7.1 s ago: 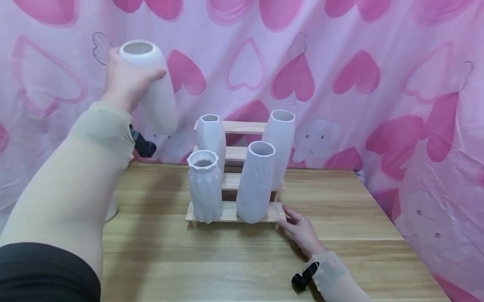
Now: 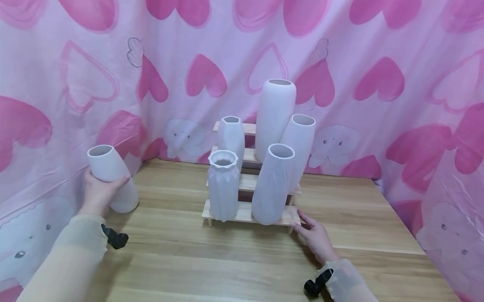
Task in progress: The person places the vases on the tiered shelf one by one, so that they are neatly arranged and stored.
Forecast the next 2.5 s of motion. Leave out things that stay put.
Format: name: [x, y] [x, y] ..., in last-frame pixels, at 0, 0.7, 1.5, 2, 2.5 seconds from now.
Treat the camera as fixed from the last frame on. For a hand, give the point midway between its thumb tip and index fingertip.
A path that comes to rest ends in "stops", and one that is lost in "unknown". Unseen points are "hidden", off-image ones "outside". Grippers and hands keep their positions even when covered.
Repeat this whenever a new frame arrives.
slim white ceramic vase: [113, 179] [114, 178] [132, 154] [172, 115] [205, 105]
left hand: [108, 170] [108, 172] [125, 147] [171, 104] [204, 97]

